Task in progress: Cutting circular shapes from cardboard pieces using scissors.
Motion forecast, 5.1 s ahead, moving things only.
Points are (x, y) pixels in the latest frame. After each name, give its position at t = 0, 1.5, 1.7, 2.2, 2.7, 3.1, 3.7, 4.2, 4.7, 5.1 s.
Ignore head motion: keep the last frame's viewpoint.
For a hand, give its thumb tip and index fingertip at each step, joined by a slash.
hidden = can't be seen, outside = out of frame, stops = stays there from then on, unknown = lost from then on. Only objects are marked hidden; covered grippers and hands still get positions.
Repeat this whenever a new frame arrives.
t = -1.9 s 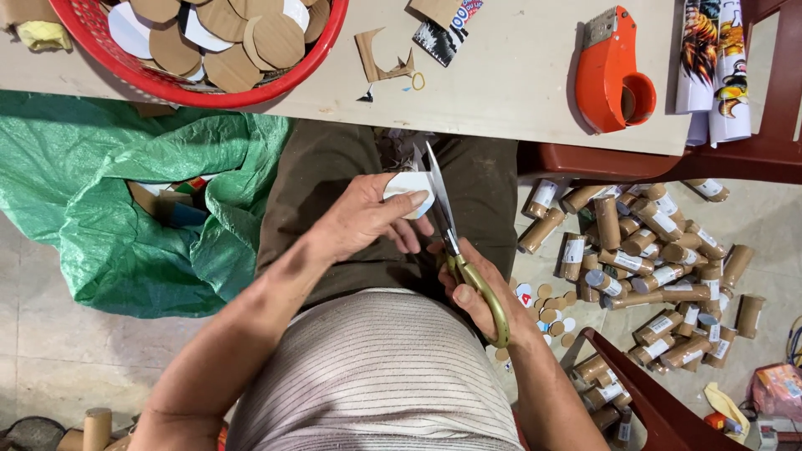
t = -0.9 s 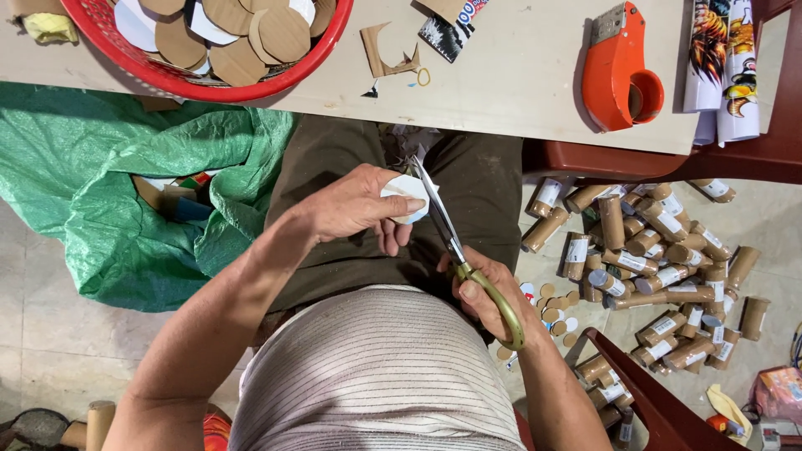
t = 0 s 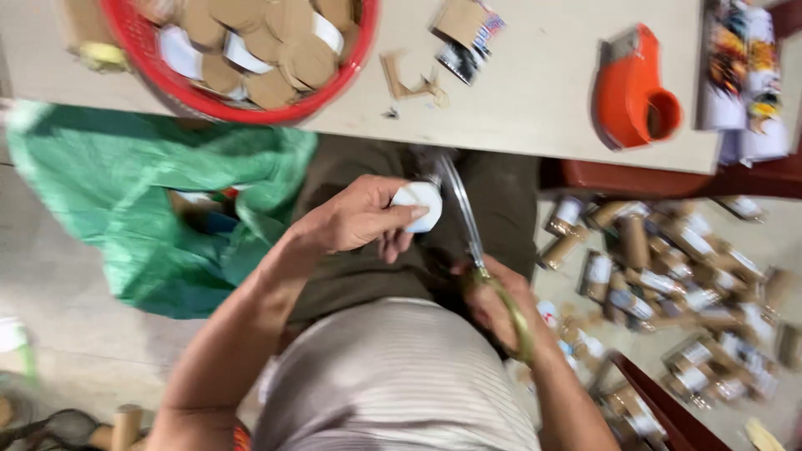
brass-handled scissors: (477, 263) (514, 230) (525, 228) (489, 255) (474, 270) (472, 262) (473, 267) (475, 264) (478, 264) (474, 270)
white and pale blue cardboard disc: (417, 207) (277, 80) stops
black cardboard piece with white lettering and brown back: (460, 20) (493, 27) (488, 141) (450, 207) (428, 212) (430, 195) (429, 208) (435, 191) (440, 212) (434, 207)
left hand: (421, 211)/(423, 225) (473, 42)/(459, 49) (470, 146)/(476, 153) (441, 204)/(447, 216) (425, 206)/(421, 219) (439, 200)/(447, 211) (442, 215)/(428, 234) (443, 213)/(436, 223) (449, 223)/(437, 235) (433, 227)/(415, 232)
right hand: (477, 289)/(458, 280) (547, 247)/(481, 247) (537, 262)/(492, 233) (494, 303)/(466, 265) (480, 300)/(456, 290) (469, 300)/(458, 283) (480, 290)/(454, 284) (477, 289)/(455, 280) (490, 290)/(457, 280) (482, 295)/(456, 287)

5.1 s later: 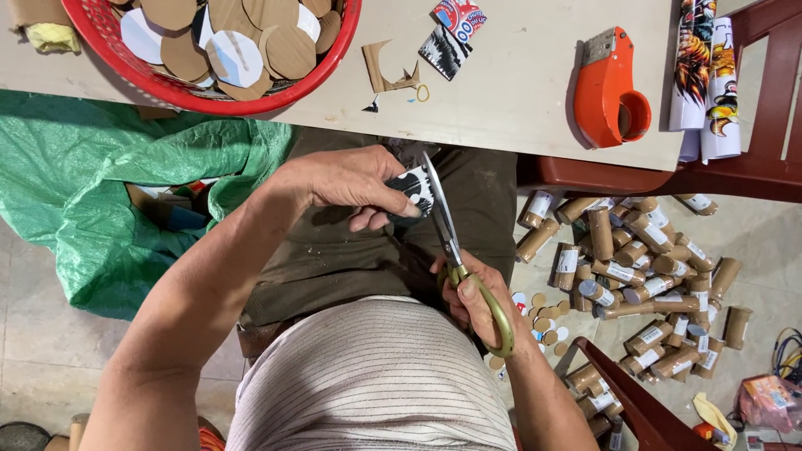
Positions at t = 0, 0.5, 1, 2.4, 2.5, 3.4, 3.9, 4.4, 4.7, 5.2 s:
black cardboard piece with white lettering and brown back: (411, 194) (421, 193) (422, 194) (424, 190) (421, 189) (413, 193) (413, 185) (415, 203) (410, 202) (405, 214)
left hand: (411, 214)/(392, 221) (432, 200)/(428, 222) (435, 207)/(417, 228) (431, 199)/(427, 214) (430, 200)/(425, 212) (422, 201)/(412, 212) (417, 196)/(424, 198) (418, 211)/(411, 223) (411, 201)/(402, 217) (406, 212)/(411, 222)

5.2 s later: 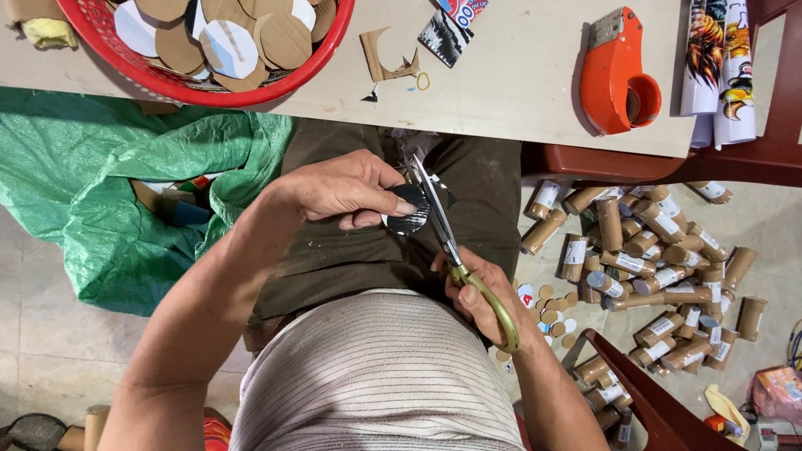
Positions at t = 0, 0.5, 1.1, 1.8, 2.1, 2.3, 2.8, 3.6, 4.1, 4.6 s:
brass-handled scissors: (452, 257) (517, 229) (553, 192) (515, 203) (509, 220) (508, 224) (499, 228) (501, 229) (492, 235) (482, 247)
black cardboard piece with white lettering and brown back: (405, 209) (318, 39) (295, 26) stops
red and blue printed cardboard piece: (462, 8) (462, 8) (491, 23) (486, 138) (479, 160) (473, 164) (463, 150) (463, 175) (458, 181) (440, 180)
left hand: (405, 207)/(410, 217) (331, 53)/(306, 31) (490, 54)/(453, 12) (465, 144)/(461, 143) (461, 160)/(458, 158) (453, 156)/(453, 155) (460, 146)/(455, 141) (460, 183)/(460, 199) (453, 190)/(445, 207) (433, 189)/(424, 199)
right hand: (461, 292)/(436, 275) (539, 263)/(488, 236) (566, 210)/(514, 194) (519, 241)/(483, 201) (519, 260)/(477, 221) (529, 257)/(473, 239) (508, 256)/(469, 246) (518, 268)/(471, 248) (506, 279)/(467, 244) (500, 274)/(462, 267)

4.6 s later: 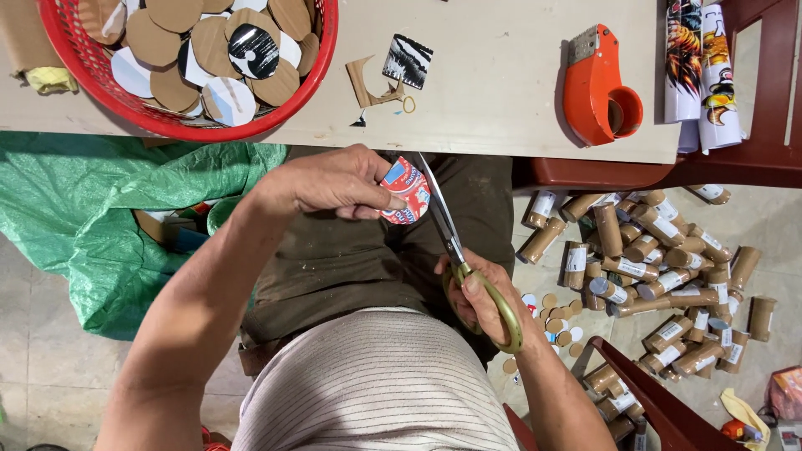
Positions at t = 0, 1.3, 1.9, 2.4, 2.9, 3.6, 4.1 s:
red and blue printed cardboard piece: (405, 192) (405, 194) (422, 200) (413, 192) (418, 196) (423, 194) (414, 202)
left hand: (403, 200)/(396, 210) (414, 200)/(406, 220) (428, 193)/(433, 206) (427, 196)/(419, 211) (415, 190)/(405, 210) (425, 195)/(431, 208) (421, 205)/(417, 222)

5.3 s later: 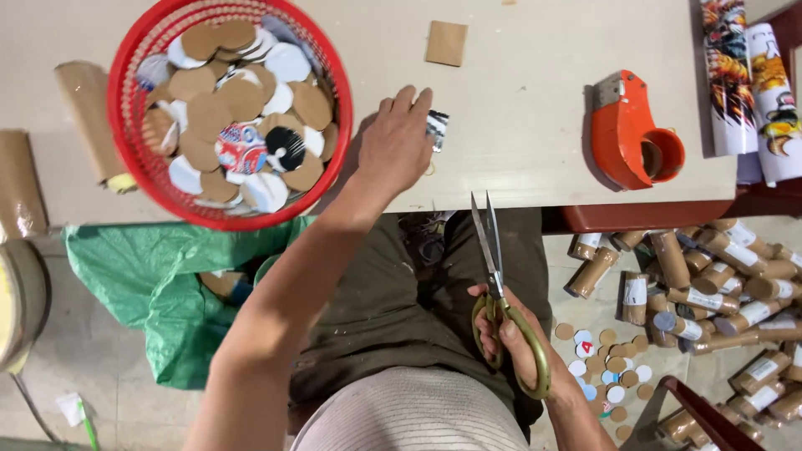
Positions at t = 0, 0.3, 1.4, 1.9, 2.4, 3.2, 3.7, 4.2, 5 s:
brass-handled scissors: (495, 287) (510, 274) (465, 294) (470, 302) (469, 302) (466, 297) (465, 305) (462, 294) (463, 304)
black and white streaked cardboard piece: (435, 129) (430, 130) (424, 248) (416, 249) (420, 264) (423, 261) (409, 257) (415, 244) (406, 246)
left hand: (429, 136)/(423, 93) (416, 141)/(410, 113) (417, 242)/(418, 232) (411, 234)/(416, 222) (420, 248)/(427, 238) (435, 263)/(436, 271) (417, 261)/(408, 269) (430, 242)/(437, 256) (426, 246)/(418, 263)
right hand: (507, 322)/(471, 293) (520, 301)/(480, 282) (466, 330)/(447, 303) (469, 330)/(456, 321) (475, 338)/(456, 317) (474, 336)/(450, 305) (472, 335)/(455, 324) (462, 344)/(453, 310) (465, 330)/(450, 321)

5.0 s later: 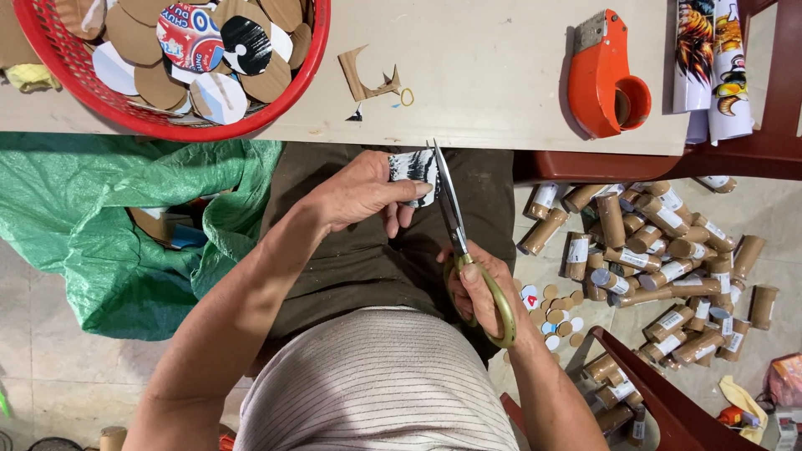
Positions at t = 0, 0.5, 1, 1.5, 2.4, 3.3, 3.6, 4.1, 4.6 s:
brass-handled scissors: (460, 246) (458, 242) (459, 238) (459, 241) (456, 251) (458, 256) (456, 257) (465, 238) (486, 234)
black and white streaked cardboard piece: (414, 178) (421, 185) (423, 174) (423, 173) (408, 189) (410, 199) (410, 207) (235, 55) (254, 38)
left hand: (427, 186)/(417, 203) (420, 185)/(405, 206) (423, 176)/(414, 194) (418, 189)/(421, 204) (408, 199)/(397, 218) (406, 203)/(398, 220) (408, 205)/(392, 221) (205, 50)/(218, 59) (55, 194)/(88, 218)
right hand: (466, 267)/(442, 267) (465, 274)/(440, 258) (464, 260)/(442, 261) (465, 264)/(445, 263) (456, 266)/(441, 274) (462, 276)/(445, 275) (460, 285)/(442, 268) (480, 265)/(449, 259) (522, 253)/(461, 255)

